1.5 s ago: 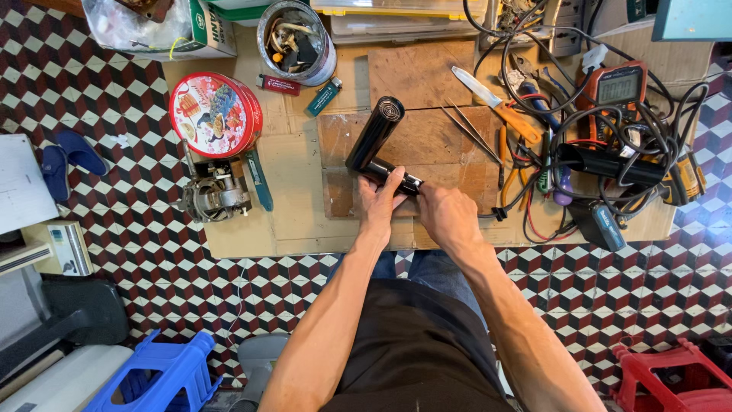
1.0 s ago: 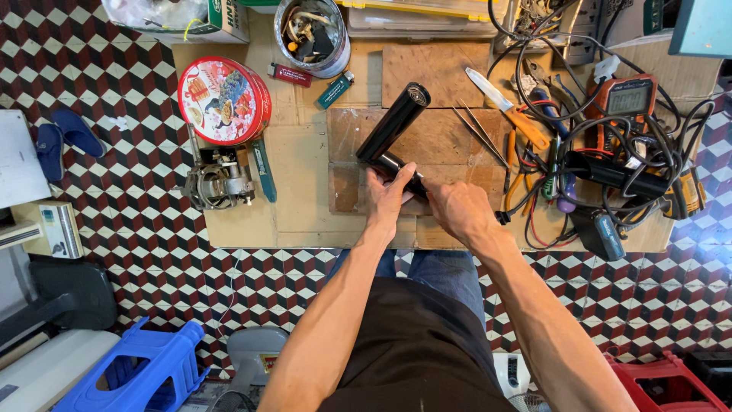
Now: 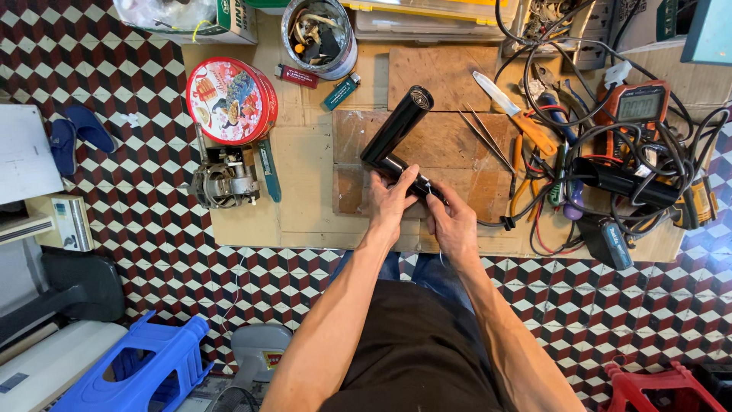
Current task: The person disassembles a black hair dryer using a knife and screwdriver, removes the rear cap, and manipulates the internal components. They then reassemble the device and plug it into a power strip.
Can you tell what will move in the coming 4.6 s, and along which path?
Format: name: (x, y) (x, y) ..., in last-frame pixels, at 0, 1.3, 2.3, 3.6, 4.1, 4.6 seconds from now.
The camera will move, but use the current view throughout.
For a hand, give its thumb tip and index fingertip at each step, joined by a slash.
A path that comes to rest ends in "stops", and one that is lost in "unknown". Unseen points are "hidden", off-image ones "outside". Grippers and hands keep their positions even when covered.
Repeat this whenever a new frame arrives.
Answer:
black hair dryer: (385, 162) (387, 164) (386, 165) (386, 166) (382, 165) (408, 154)
thin metal pry tool: (440, 252) (467, 229) (477, 205) (486, 158) (478, 150) (478, 150)
small silver button cap: hidden (457, 171) (471, 153) (458, 155) stops
left hand: (414, 169)/(397, 168) (410, 172)/(397, 167) (409, 173)/(397, 166) (408, 173)/(396, 167) (403, 174)/(393, 168) (421, 165)/(418, 157)
right hand: (428, 196)/(427, 182) (460, 184)/(454, 171) (474, 165)/(465, 156) (484, 179)/(490, 157) (459, 172)/(460, 159) (463, 194)/(451, 191)

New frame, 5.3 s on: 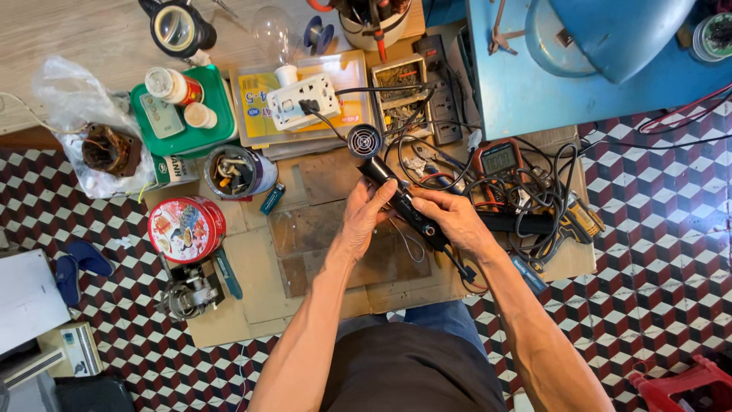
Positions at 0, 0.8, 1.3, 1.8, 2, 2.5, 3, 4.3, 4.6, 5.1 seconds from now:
black hair dryer: (381, 175) (399, 132) (398, 134) (402, 140) (399, 141) (384, 157) (349, 184) (385, 185) (386, 183) (374, 187)
left hand: (389, 184)/(390, 174) (410, 138)/(412, 136) (410, 142)/(413, 137) (411, 144)/(411, 136) (410, 144)/(410, 141) (397, 165)/(389, 154) (361, 190)/(353, 178) (372, 235)/(372, 227) (361, 222)/(363, 217) (353, 225)/(357, 218)
right hand: (417, 202)/(410, 196) (434, 158)/(424, 160) (430, 165)/(422, 166) (431, 169)/(421, 166) (433, 169)/(421, 167) (424, 184)/(411, 182) (400, 237)/(403, 201) (413, 242)/(419, 224) stops

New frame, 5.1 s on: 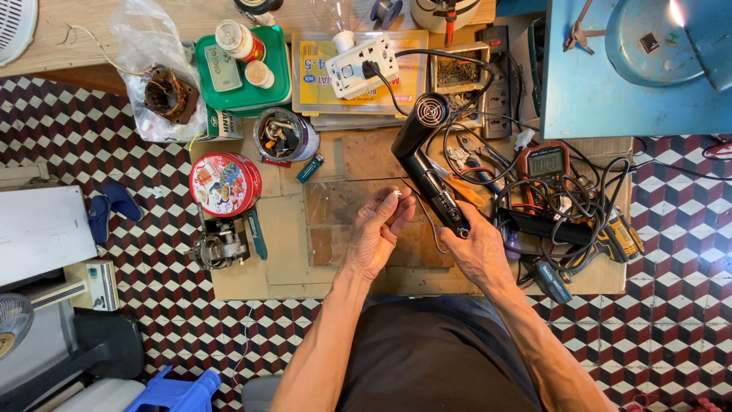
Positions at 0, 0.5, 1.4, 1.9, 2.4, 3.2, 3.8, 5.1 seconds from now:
black hair dryer: (416, 164) (413, 165) (421, 165) (438, 173) (437, 195) (391, 207) (382, 197) (375, 203)
small silver button cap: (397, 193) (393, 189) (389, 191) (285, 207) (293, 233) (262, 261) (286, 260) (318, 262)
left hand: (390, 197)/(395, 191) (384, 195)/(393, 189) (380, 196)/(385, 189) (282, 216)/(281, 201) (286, 244)/(286, 234) (256, 271)/(259, 258) (277, 266)/(283, 253) (309, 267)/(320, 252)
right hand: (444, 229)/(451, 205) (442, 231)/(451, 206) (447, 233)/(455, 209) (458, 236)/(465, 217) (457, 260)/(468, 241) (414, 265)/(424, 245) (406, 265)/(413, 234) (411, 259)/(421, 237)

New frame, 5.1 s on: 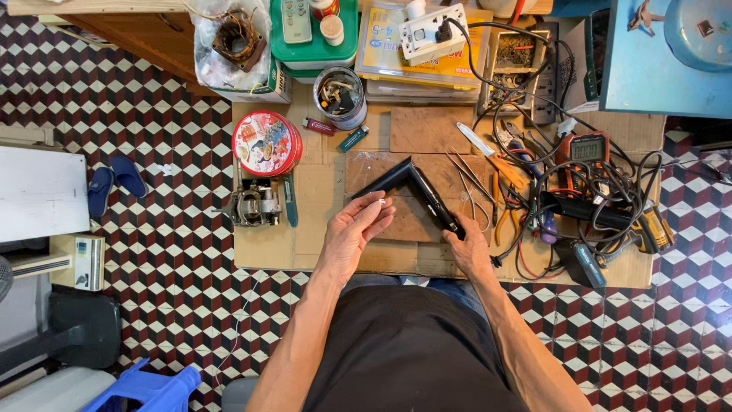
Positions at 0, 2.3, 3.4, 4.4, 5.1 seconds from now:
black hair dryer: (413, 177) (405, 186) (390, 243) (417, 221) (438, 188)
left hand: (374, 205)/(383, 195) outside (392, 244)/(395, 235) (424, 221)/(414, 211) (460, 205)/(457, 202)
right hand: (446, 232)/(454, 214) (444, 212)/(444, 215) (446, 286)/(435, 283) (487, 262)/(480, 239) (490, 232)/(486, 220)

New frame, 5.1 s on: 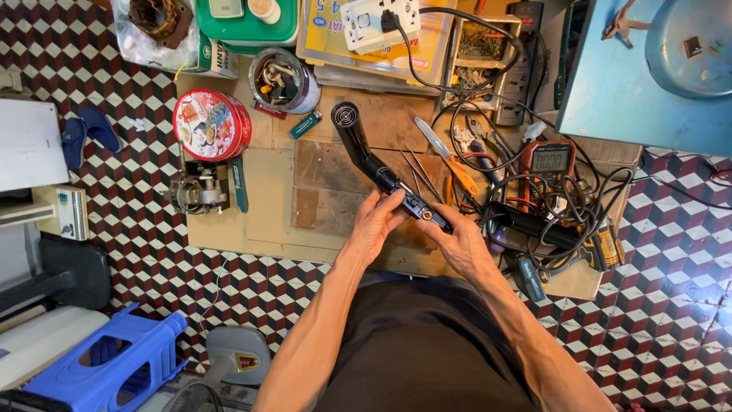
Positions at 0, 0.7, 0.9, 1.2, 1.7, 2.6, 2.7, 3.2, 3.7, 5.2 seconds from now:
left hand: (397, 194)/(399, 187) (388, 205)/(392, 192) (389, 204)/(392, 192) (391, 204)/(393, 192) (391, 209)/(393, 185) (375, 201)/(386, 189) (369, 189)/(384, 189) (355, 190)/(376, 184) (382, 212)/(384, 190) (387, 200)/(380, 186)
right hand: (421, 225)/(427, 209) (416, 217)/(412, 210) (414, 218)/(410, 211) (414, 216)/(408, 209) (398, 207)/(404, 190) (389, 209)/(403, 192) (386, 212)/(402, 191) (397, 223)/(397, 209) (399, 227)/(399, 208) (400, 207)/(395, 196)

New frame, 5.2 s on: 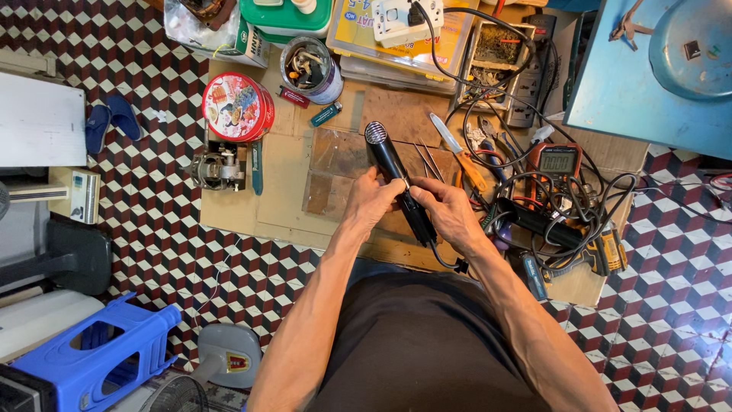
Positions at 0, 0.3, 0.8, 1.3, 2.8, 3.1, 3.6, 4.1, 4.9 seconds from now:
black hair dryer: (391, 167) (389, 165) (392, 164) (390, 162) (398, 162) (408, 178) (397, 184) (392, 182) (378, 172)
left hand: (403, 183)/(396, 173) (403, 181)/(400, 176) (405, 190)/(405, 183) (405, 188)/(401, 180) (416, 163)/(416, 160) (421, 163)/(412, 161) (410, 169)/(407, 175) (402, 169)/(401, 177) (399, 171)/(395, 170)
right hand: (415, 190)/(410, 183) (416, 188)/(415, 179) (415, 189)/(421, 191) (413, 196)/(422, 195) (432, 170)/(419, 182) (420, 190)/(419, 185) (414, 191)/(418, 190) (415, 186)/(420, 184) (451, 204)/(434, 203)

